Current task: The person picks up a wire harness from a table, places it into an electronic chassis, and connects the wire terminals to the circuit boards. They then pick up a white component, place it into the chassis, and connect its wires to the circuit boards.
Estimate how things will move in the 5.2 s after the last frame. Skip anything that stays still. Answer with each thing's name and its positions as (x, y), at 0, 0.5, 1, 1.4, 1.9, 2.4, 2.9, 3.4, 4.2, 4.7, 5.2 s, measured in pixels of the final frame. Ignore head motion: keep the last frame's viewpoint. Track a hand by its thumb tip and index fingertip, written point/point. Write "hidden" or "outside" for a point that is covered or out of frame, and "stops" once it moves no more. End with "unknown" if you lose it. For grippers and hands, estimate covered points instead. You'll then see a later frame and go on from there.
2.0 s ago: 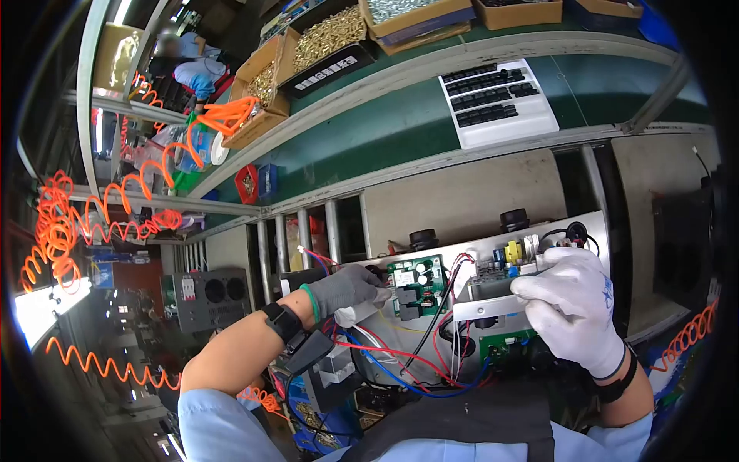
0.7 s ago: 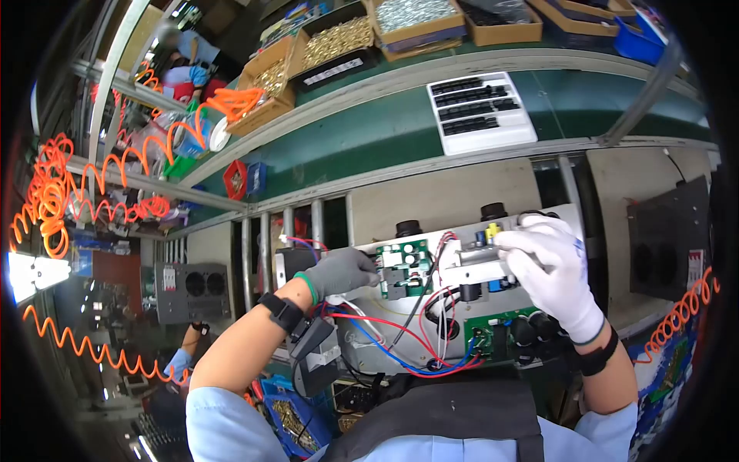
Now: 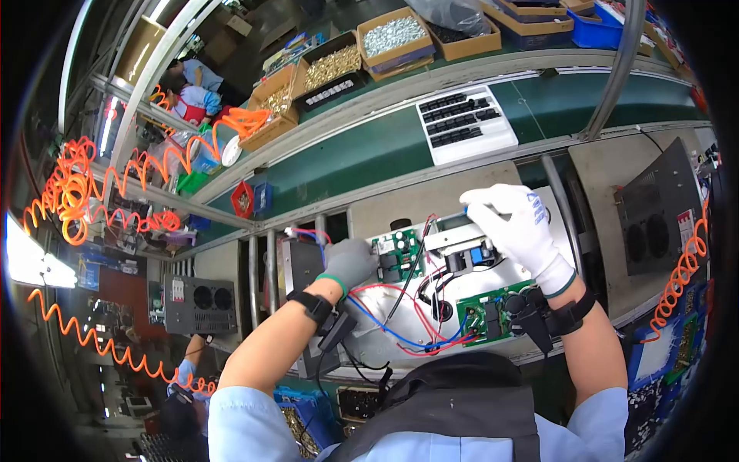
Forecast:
left hand: (375, 258)/(367, 259) (326, 236)/(326, 231) (350, 241)/(343, 214) (365, 251)/(366, 238) (375, 263)/(370, 261) (369, 276)/(361, 280) (372, 274)/(364, 277) (375, 270)/(369, 276) (346, 266)/(352, 252) (334, 261)/(333, 246) (341, 292)/(345, 276)
right hand: (475, 209)/(469, 203) (473, 211)/(467, 203) (477, 210)/(471, 204) (458, 241)/(452, 210) (462, 189)/(456, 171) (467, 198)/(468, 184) (467, 197)/(466, 184) (462, 196)/(461, 186) (467, 199)/(465, 191) (464, 196)/(465, 186) (362, 317)/(350, 284)

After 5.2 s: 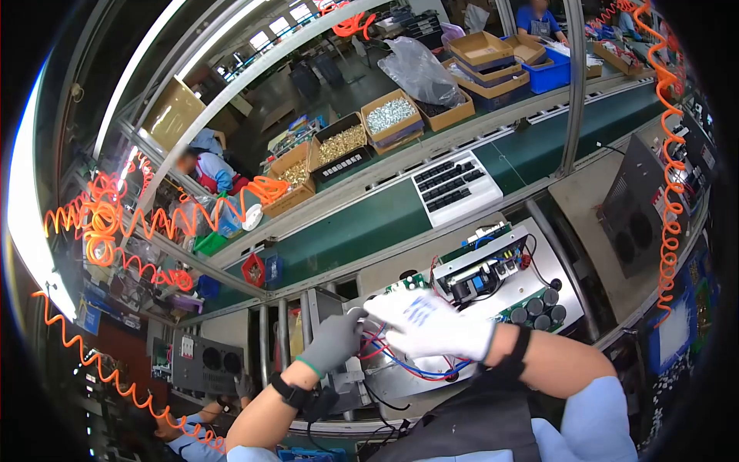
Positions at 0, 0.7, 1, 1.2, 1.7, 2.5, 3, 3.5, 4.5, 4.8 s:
white cable with connector: (375, 302) (375, 297) (351, 301) (326, 294) (355, 287) (384, 287) (366, 281) (347, 274) (365, 275) (365, 275)
left hand: (364, 326)/(366, 314) (374, 302)/(368, 282) (337, 295)/(348, 290) (302, 285)/(310, 279) (349, 302)/(351, 300) (382, 282)/(382, 282) (384, 284)/(383, 284) (385, 287)/(385, 286) (388, 412)/(376, 410) (400, 403)/(416, 413)
right hand: (388, 332)/(375, 308) (404, 313)/(398, 296) (440, 293)/(426, 261) (405, 310)/(397, 280) (391, 308)/(393, 254) (452, 231)/(455, 224) (455, 228)/(455, 222) (455, 226)/(457, 225) (407, 417)/(399, 407) (397, 433)/(400, 411)

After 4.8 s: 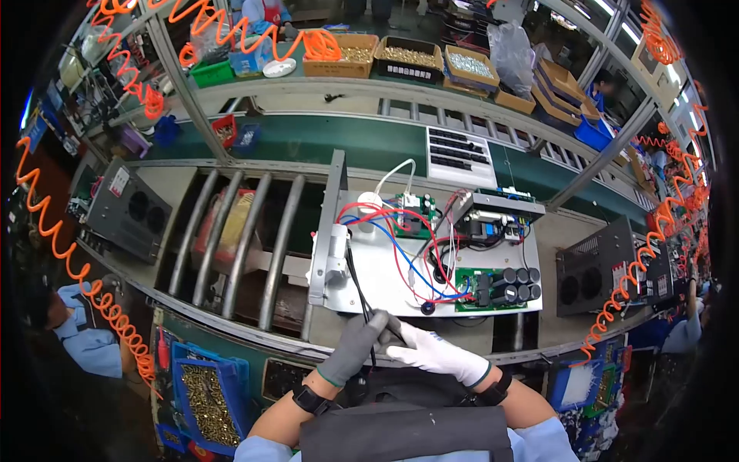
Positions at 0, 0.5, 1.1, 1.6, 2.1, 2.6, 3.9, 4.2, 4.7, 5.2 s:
pair of black cables: (361, 297) (410, 263) (409, 253) (394, 311) (358, 286) (386, 272) (366, 273) (358, 270) (352, 249) (350, 235)
left hand: (388, 317)/(397, 335) (423, 254)/(432, 272) (379, 335)/(364, 334) (399, 329)/(402, 311) (357, 317)/(352, 316) (378, 304)/(375, 294) (403, 257)/(402, 249) (411, 256)/(409, 245) (400, 257)/(401, 250) (389, 254)/(388, 243)
right hand: (387, 350)/(379, 328) (438, 308)/(434, 323) (435, 292)/(422, 305) (434, 353)/(443, 357) (389, 274)/(378, 259) (388, 248)/(389, 243) (461, 259)/(449, 248) (508, 189)/(500, 181) (520, 185)/(512, 176) (577, 235)/(572, 224)

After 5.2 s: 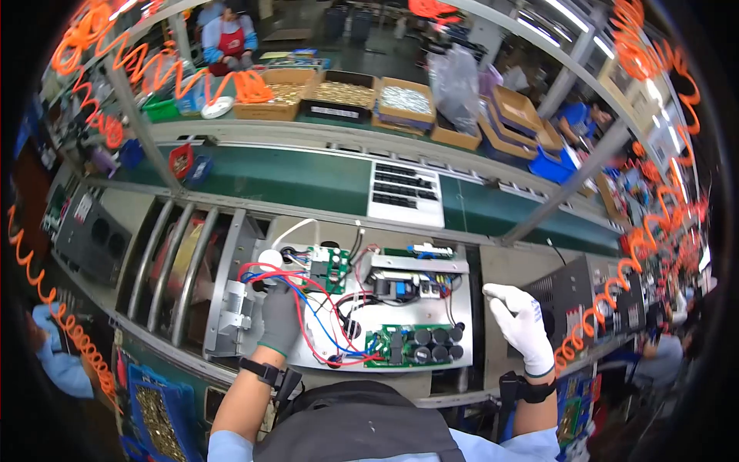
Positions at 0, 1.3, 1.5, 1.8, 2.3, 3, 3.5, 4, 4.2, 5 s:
bunch of colored wire harnesses: hidden hidden (522, 458) outside outside outside outside outside outside outside

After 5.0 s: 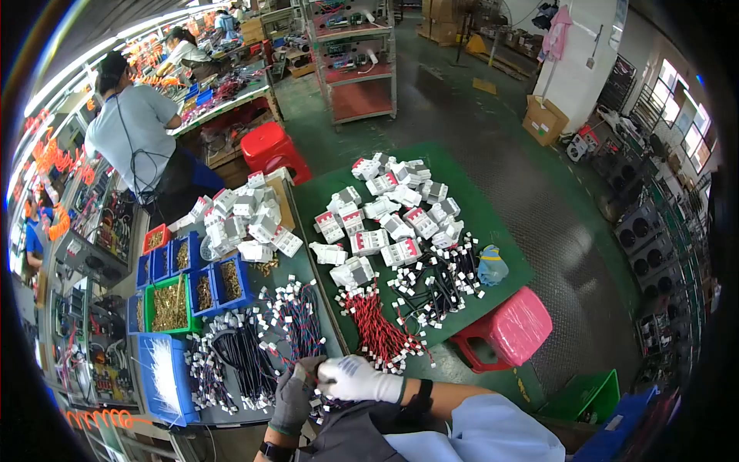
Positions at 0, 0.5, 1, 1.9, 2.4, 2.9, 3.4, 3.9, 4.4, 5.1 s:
bunch of colored wire harnesses: (314, 377) (260, 390) outside outside hidden hidden hidden hidden hidden hidden
black wire harness with white plugs: hidden (442, 279) (436, 275) outside hidden hidden hidden hidden hidden hidden
left hand: (299, 367)/(316, 360) (253, 390)/(268, 388) outside outside unknown
right hand: (323, 386)/(328, 377) (430, 291)/(440, 287) (427, 270)/(427, 272) outside unknown

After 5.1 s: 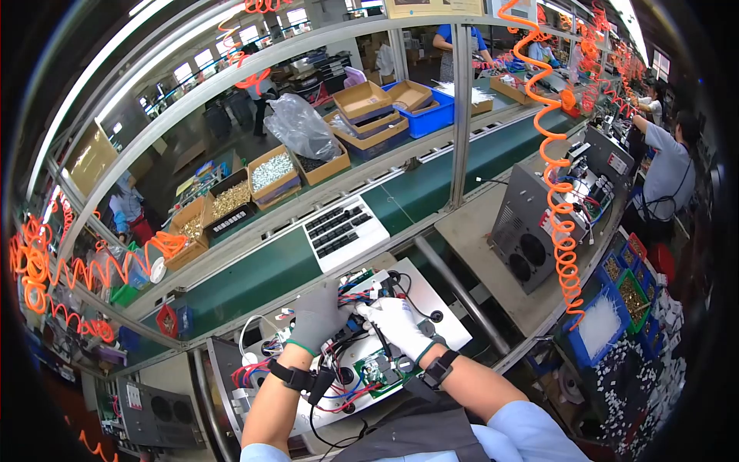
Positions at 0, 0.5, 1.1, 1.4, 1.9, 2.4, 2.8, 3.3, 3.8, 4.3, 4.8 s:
bunch of colored wire harnesses: (349, 300) (350, 299) (315, 276) (322, 298) (343, 303) (342, 302) (345, 300) (348, 299) (345, 297) (316, 273) (308, 261)
black wire harness with white plugs: (380, 335) (363, 341) (361, 320) (353, 314) (353, 318) (352, 319) (354, 314) (354, 314) hidden hidden hidden
left hand: (351, 309)/(336, 284) (350, 314)/(335, 287) (324, 285)/(319, 282) (330, 307)/(321, 292) (344, 312)/(334, 300) (346, 311)/(333, 293) (346, 313)/(333, 294) (342, 309)/(336, 295) (342, 312)/(332, 288) (318, 277)/(311, 278) (315, 272)/(315, 265)
right hand: (361, 310)/(365, 318) (358, 319)/(360, 326) (354, 330)/(353, 322) (354, 326)/(365, 323) (354, 325)/(361, 320) (354, 322)/(361, 317) (356, 317)/(364, 315) (354, 314)/(364, 315) (354, 312)/(363, 312) (381, 316)/(380, 306) (332, 274)/(317, 248)

